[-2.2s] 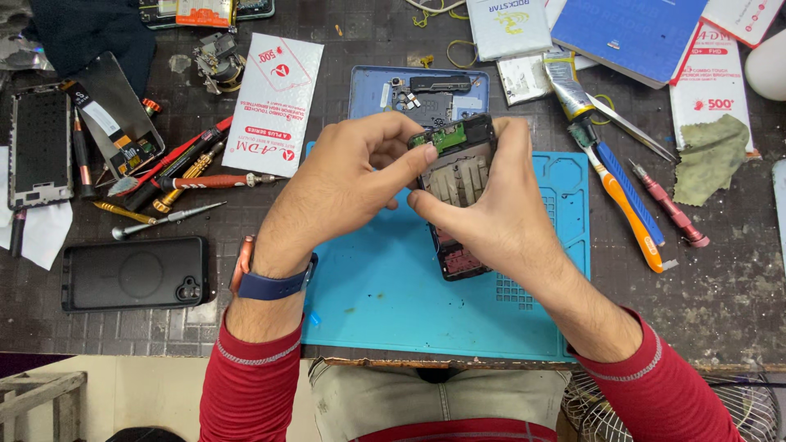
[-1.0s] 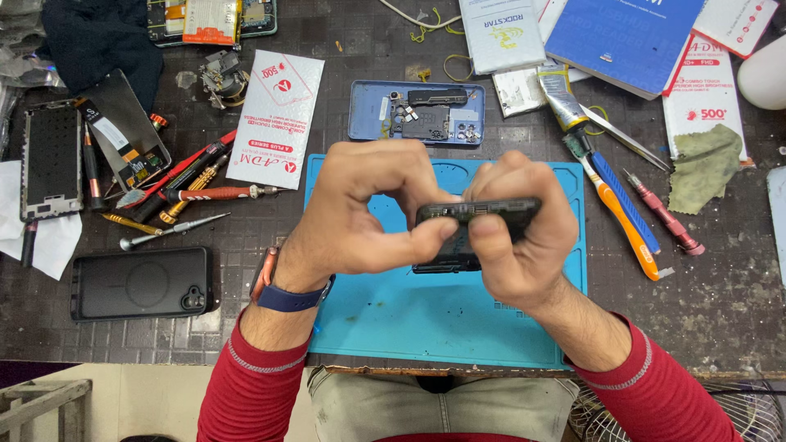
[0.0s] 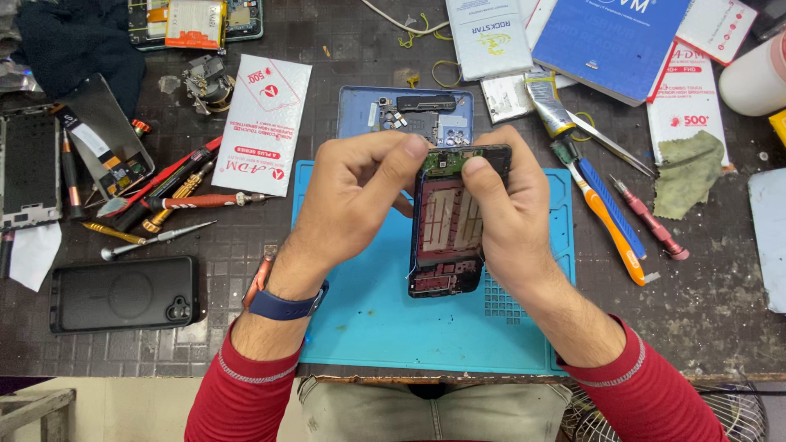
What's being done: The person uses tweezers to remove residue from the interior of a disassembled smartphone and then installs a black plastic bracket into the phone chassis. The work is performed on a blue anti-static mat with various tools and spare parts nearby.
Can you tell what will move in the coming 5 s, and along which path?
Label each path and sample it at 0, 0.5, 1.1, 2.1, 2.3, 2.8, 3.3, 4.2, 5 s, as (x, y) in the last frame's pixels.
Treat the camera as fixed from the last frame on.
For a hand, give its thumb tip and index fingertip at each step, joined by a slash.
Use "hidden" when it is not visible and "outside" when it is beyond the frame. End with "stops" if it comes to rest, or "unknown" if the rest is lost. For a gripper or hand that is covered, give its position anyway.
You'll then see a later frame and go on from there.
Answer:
disassembled smartphone chassis: (452, 221) (449, 224) (445, 206) (417, 275) (419, 272) (420, 274) (417, 280) (410, 284) (410, 284)
left hand: (417, 144)/(436, 163) (408, 140)/(432, 165) (431, 160)/(432, 150) (458, 238)/(464, 226) (456, 233)/(460, 221) (456, 240)/(459, 228) (454, 242)/(451, 240) (446, 238)/(434, 238) (429, 237)/(422, 233)
right hand: (473, 163)/(471, 170) (467, 162)/(463, 170) (507, 138)/(472, 145) (530, 96)/(521, 108) (517, 104)/(512, 113) (512, 108)/(509, 114) (510, 109)/(505, 117) (486, 121)/(487, 129) (477, 130)/(480, 137)

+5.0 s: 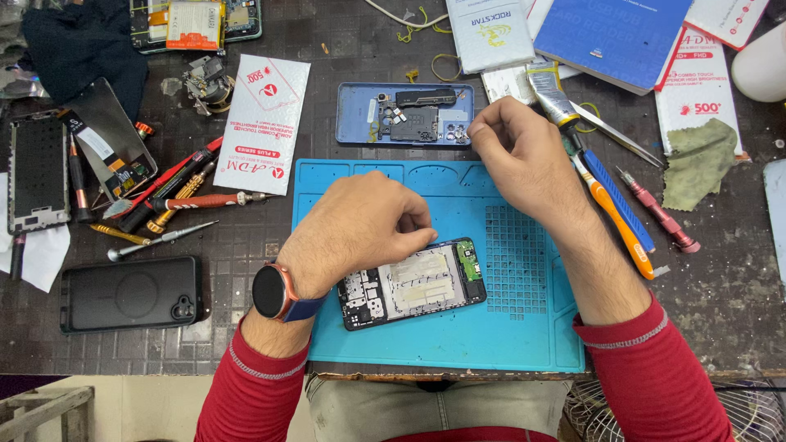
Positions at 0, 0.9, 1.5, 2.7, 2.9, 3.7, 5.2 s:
black plastic bracket: (426, 98) (426, 98) (424, 96) (423, 95) (423, 90) (428, 84) (462, 91)
left hand: (428, 236)/(421, 232) (330, 100)/(335, 101) (298, 94)/(307, 93) (294, 92)/(299, 93) (296, 91)/(301, 92) (318, 96)/(326, 96) (322, 97)/(330, 94)
right hand: (475, 127)/(479, 134) (459, 139)/(453, 95) (444, 147)/(433, 98) (450, 131)/(438, 105) (450, 131)/(439, 100) (459, 138)/(443, 83) (477, 115)/(475, 96)

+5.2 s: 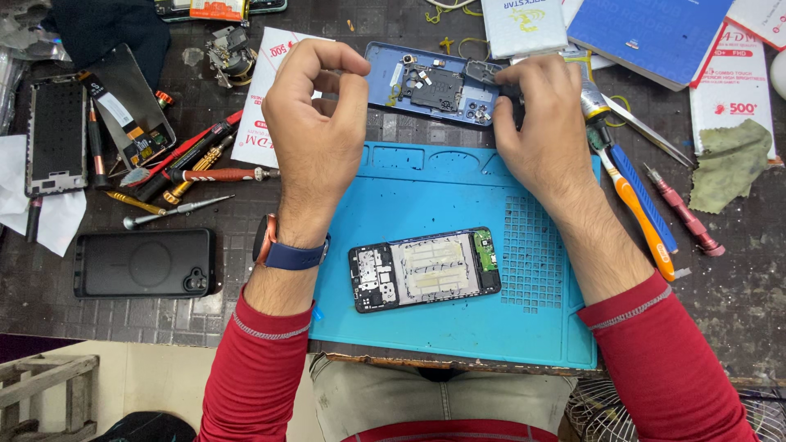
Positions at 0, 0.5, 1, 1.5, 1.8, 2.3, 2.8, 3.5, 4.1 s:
black plastic bracket: (494, 76) (499, 91) (488, 114) (483, 163) (483, 162) (489, 177) (507, 148) (494, 158) (488, 207)
left hand: (352, 73)/(361, 70) (355, 73)/(364, 73) (408, 91)/(410, 78) (471, 141)/(467, 139) (464, 139)/(474, 140) (452, 122)/(481, 150) (478, 159)/(487, 146) (482, 190)/(475, 179) (476, 175)/(462, 113)
right hand: (506, 103)/(506, 83) (507, 103)/(516, 76) (495, 121)/(491, 105) (492, 198)/(481, 112) (478, 235)/(473, 102) (479, 231)/(475, 123) (486, 180)/(508, 112) (510, 197)/(520, 122) (503, 250)/(472, 158)

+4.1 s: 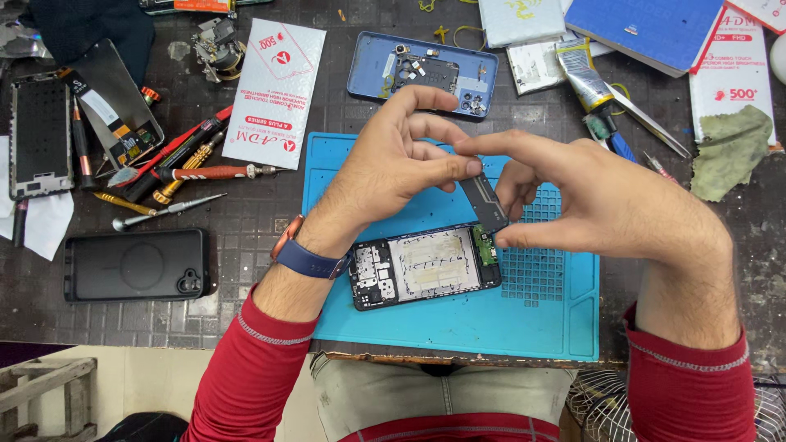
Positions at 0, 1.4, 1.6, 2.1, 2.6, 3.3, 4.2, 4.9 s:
black plastic bracket: (483, 199) (487, 254) (487, 255) (486, 256) (489, 260) stops
left hand: (471, 166)/(455, 101) (465, 252)/(463, 191) (474, 255)/(463, 195) (480, 256)/(462, 212) (482, 245)/(465, 225) (479, 242)/(463, 224) (476, 247)/(462, 226) (487, 256)/(453, 231)
right hand: (499, 243)/(466, 148) (499, 299)/(473, 216) (498, 298)/(475, 217) (497, 297)/(477, 216) (497, 296)/(485, 221) (493, 297)/(492, 225) (488, 299)/(485, 217) (491, 289)/(490, 218)

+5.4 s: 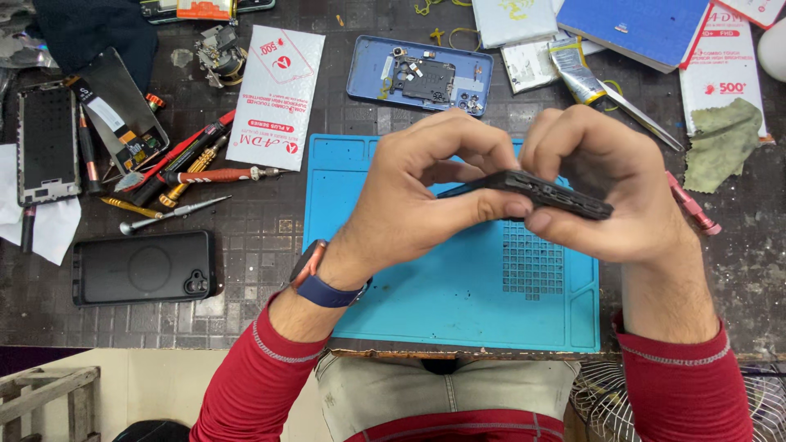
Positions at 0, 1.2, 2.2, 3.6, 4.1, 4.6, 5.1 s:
disassembled smartphone chassis: (522, 194) (522, 196) (483, 215) (504, 239) (508, 241) (508, 240) (529, 188)
black plastic bracket: (555, 200) (543, 181) (491, 141) (494, 150) (500, 156) (504, 154) (561, 153)
left hand: (518, 207)/(508, 173) (508, 169)/(495, 157) (452, 150)/(454, 143) (462, 144)/(460, 190) (487, 162)/(463, 196) (470, 156)/(463, 184) (508, 154)/(500, 135)
right hand: (526, 222)/(546, 185) (521, 193)/(552, 164) (503, 140)/(487, 142) (508, 149)/(496, 165) (493, 165)/(490, 166) (492, 161)/(492, 170) (539, 160)/(555, 158)

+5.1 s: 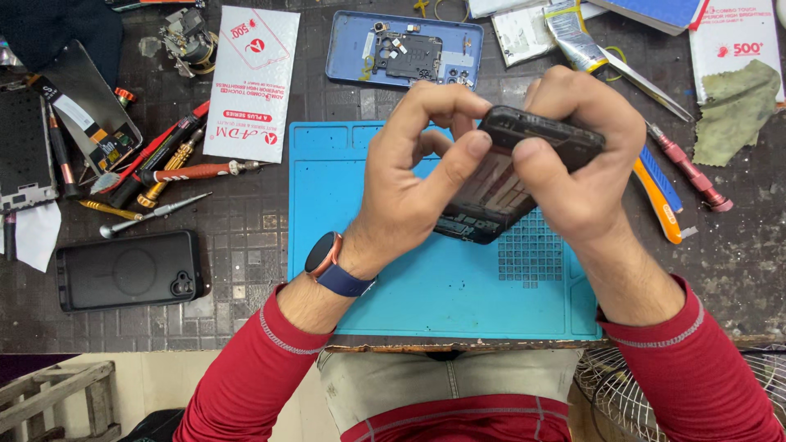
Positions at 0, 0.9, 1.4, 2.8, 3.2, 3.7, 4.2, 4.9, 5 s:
disassembled smartphone chassis: (506, 178) (476, 190) (436, 130) (450, 144) (432, 154) (417, 180) (421, 194) (442, 204) (448, 208)
black plastic bracket: (540, 139) (506, 122) (489, 113) hidden (475, 121) (473, 128) (482, 154) (488, 190) (479, 196)
left hand: (483, 143)/(476, 123) (470, 184)/(463, 157) (452, 131)/(452, 101) (463, 137)/(458, 118) (447, 130)/(442, 104) (436, 129)/(444, 155) (450, 145)/(464, 169) (465, 156)/(484, 177) (481, 169)/(490, 176)
right hand: (518, 147)/(537, 144) (470, 180)/(480, 152) (486, 121)/(479, 107) (490, 122)/(489, 116) (472, 108)/(458, 96) (510, 107)/(473, 87) (483, 177)/(484, 160) (470, 198)/(484, 165) (469, 210)/(487, 177)

